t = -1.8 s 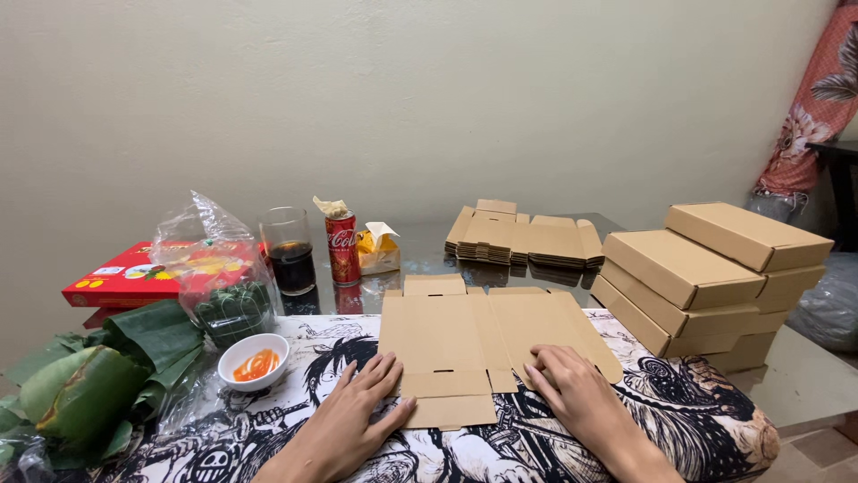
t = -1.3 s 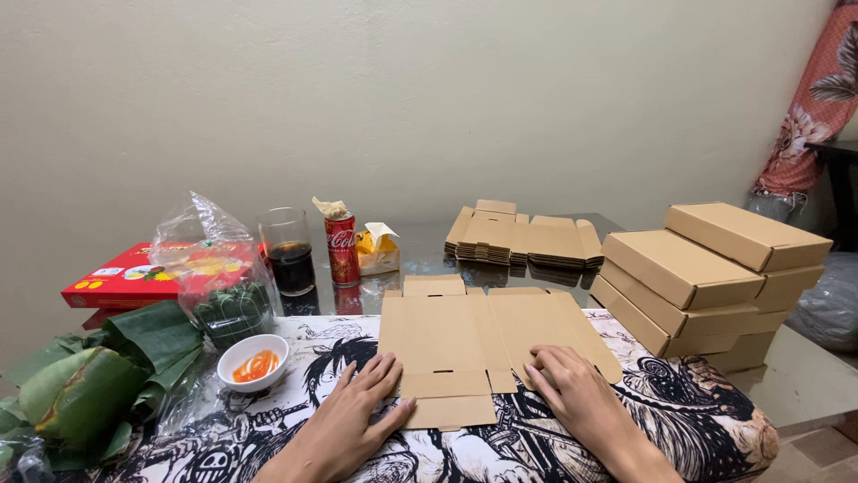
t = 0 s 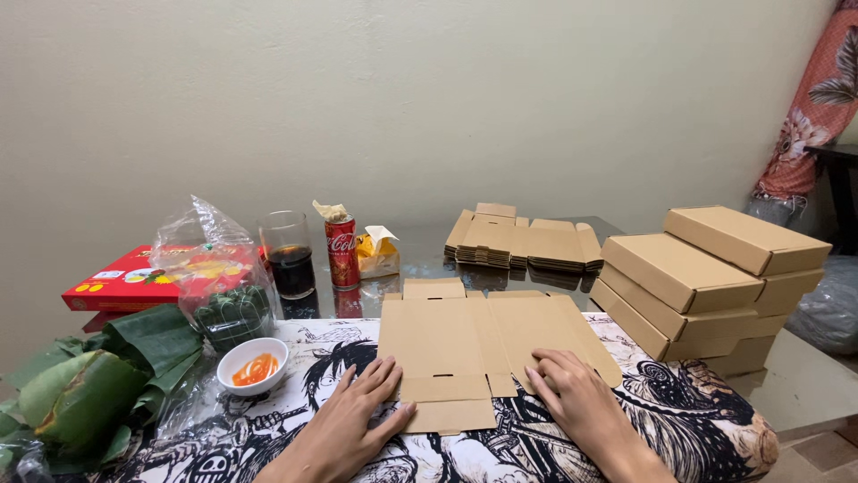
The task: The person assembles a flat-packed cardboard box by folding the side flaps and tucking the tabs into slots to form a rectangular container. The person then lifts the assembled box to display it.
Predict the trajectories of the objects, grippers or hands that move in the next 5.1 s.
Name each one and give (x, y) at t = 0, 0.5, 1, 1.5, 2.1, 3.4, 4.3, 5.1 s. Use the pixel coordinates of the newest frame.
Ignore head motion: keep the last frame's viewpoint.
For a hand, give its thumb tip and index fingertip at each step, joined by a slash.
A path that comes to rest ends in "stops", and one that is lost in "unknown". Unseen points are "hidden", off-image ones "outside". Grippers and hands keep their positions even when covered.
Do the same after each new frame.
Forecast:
flat cardboard box blank: (480, 345) (484, 345) (484, 347) (484, 345) (481, 348) (470, 361) stops
left hand: (413, 408)/(403, 365) (416, 415)/(408, 370) (416, 415)/(408, 369) (418, 417)/(415, 379) (434, 429)/(422, 390) (400, 404)/(386, 365) (394, 400)/(390, 361) (383, 394)/(391, 370)
right hand: (528, 375)/(538, 382) (517, 385)/(512, 378) (513, 393)/(503, 376) (505, 398)/(490, 371) (498, 390)/(499, 362) (528, 412)/(516, 376) (545, 387)/(534, 356) (551, 377)/(544, 351)

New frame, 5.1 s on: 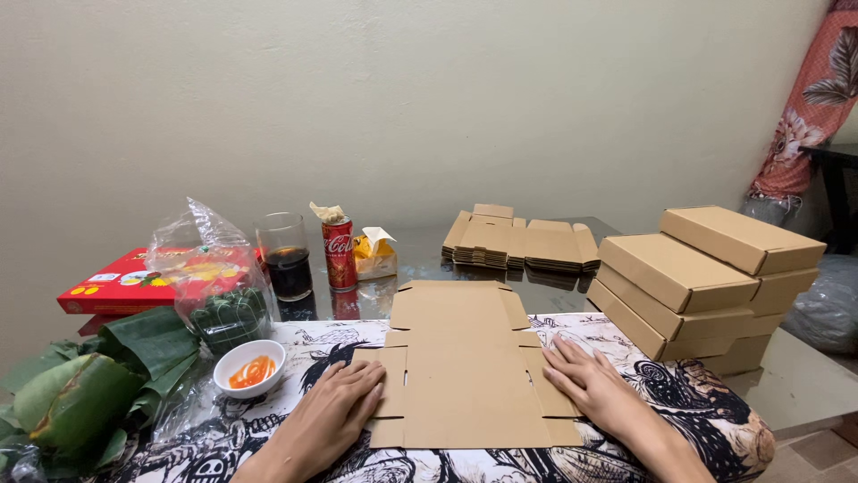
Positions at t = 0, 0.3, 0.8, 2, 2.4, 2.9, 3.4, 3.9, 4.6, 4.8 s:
left hand: (380, 394)/(389, 371) (383, 396)/(383, 391) (389, 402)/(393, 372) (413, 417)/(409, 373) (412, 406)/(409, 362) (442, 375)/(402, 329) (468, 407)/(425, 341) (476, 419)/(431, 347) (457, 341)/(436, 314) (459, 345)/(437, 316)
right hand: (549, 376)/(541, 350) (551, 370)/(543, 348) (549, 382)/(541, 351) (529, 375)/(526, 346) (528, 374)/(517, 343) (503, 391)/(520, 341) (481, 410)/(495, 342) (488, 432)/(491, 355) (484, 383)/(495, 341) (475, 358)/(489, 326)

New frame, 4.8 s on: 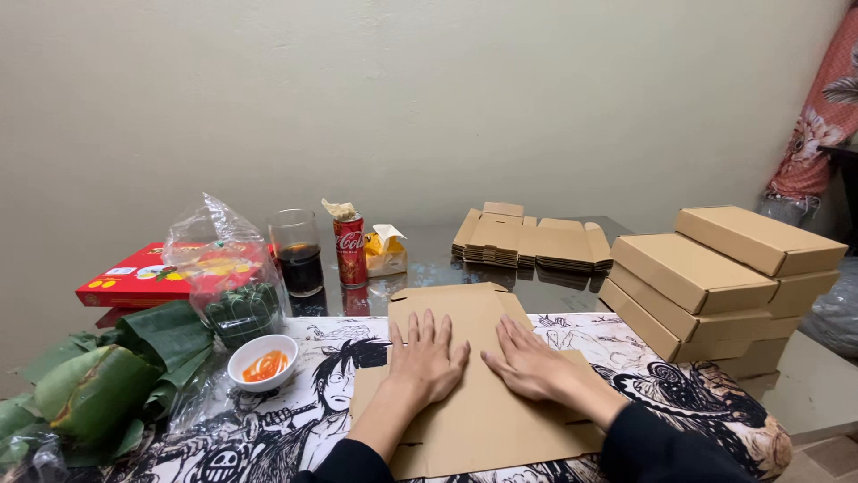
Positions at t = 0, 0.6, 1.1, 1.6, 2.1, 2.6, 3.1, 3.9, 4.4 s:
left hand: (468, 343)/(446, 314) (474, 358)/(457, 325) (456, 325)/(445, 304) (456, 323)/(446, 304) (455, 327)/(444, 308) stops
right hand: (484, 356)/(498, 325) (470, 323)/(487, 300) (477, 322)/(491, 305) (469, 314)/(496, 302) (469, 319)/(496, 304) (474, 320)/(494, 307) stops

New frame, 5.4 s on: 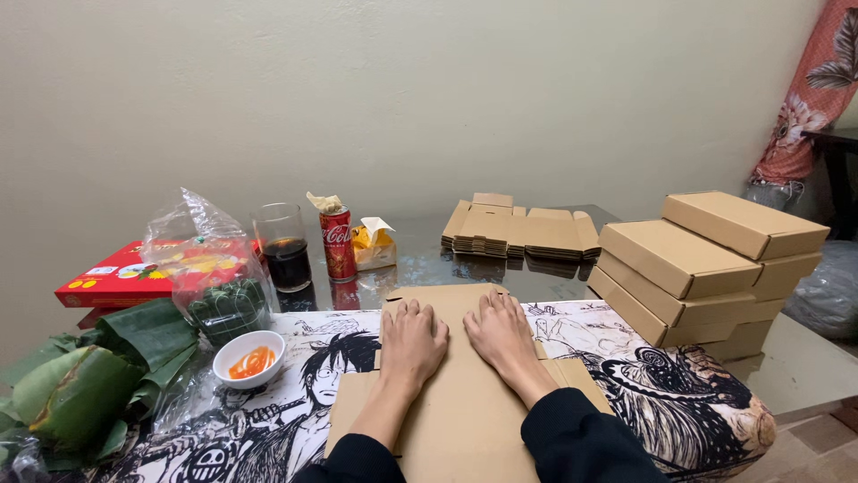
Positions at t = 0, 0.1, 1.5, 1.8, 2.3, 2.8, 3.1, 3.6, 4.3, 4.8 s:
left hand: (440, 324)/(431, 314) (439, 323)/(431, 317) (440, 331)/(430, 330) (444, 323)/(431, 317) (446, 322)/(431, 306) (447, 319)/(431, 302) (445, 318)/(428, 298) (445, 318)/(430, 298) (427, 317)/(414, 321) (427, 319)/(413, 311)
right hand: (468, 312)/(482, 299) (469, 313)/(482, 300) (469, 313)/(482, 300) (468, 313)/(481, 300) (468, 315)/(481, 299) (466, 320)/(478, 305) (464, 370)/(461, 337) (495, 387)/(505, 344) (505, 386)/(515, 346) (548, 398)/(538, 356)

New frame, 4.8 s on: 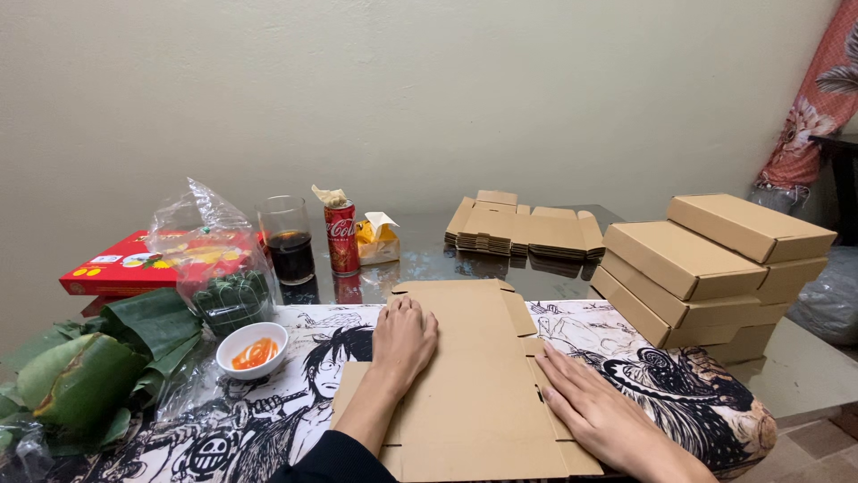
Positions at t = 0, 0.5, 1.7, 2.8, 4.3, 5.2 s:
flat cardboard box blank: (464, 370) (468, 374) (467, 379) (477, 382) (466, 369) (466, 362)
left hand: (429, 315)/(415, 307) (435, 318)/(419, 307) (440, 321)/(420, 302) (437, 316)/(416, 299) (446, 324)/(418, 305) (430, 320)/(425, 309)
right hand: (548, 396)/(539, 355) (516, 402)/(549, 373) (471, 307)/(497, 305) (477, 316)/(490, 296) (487, 322)/(497, 307) (498, 315)/(496, 304)

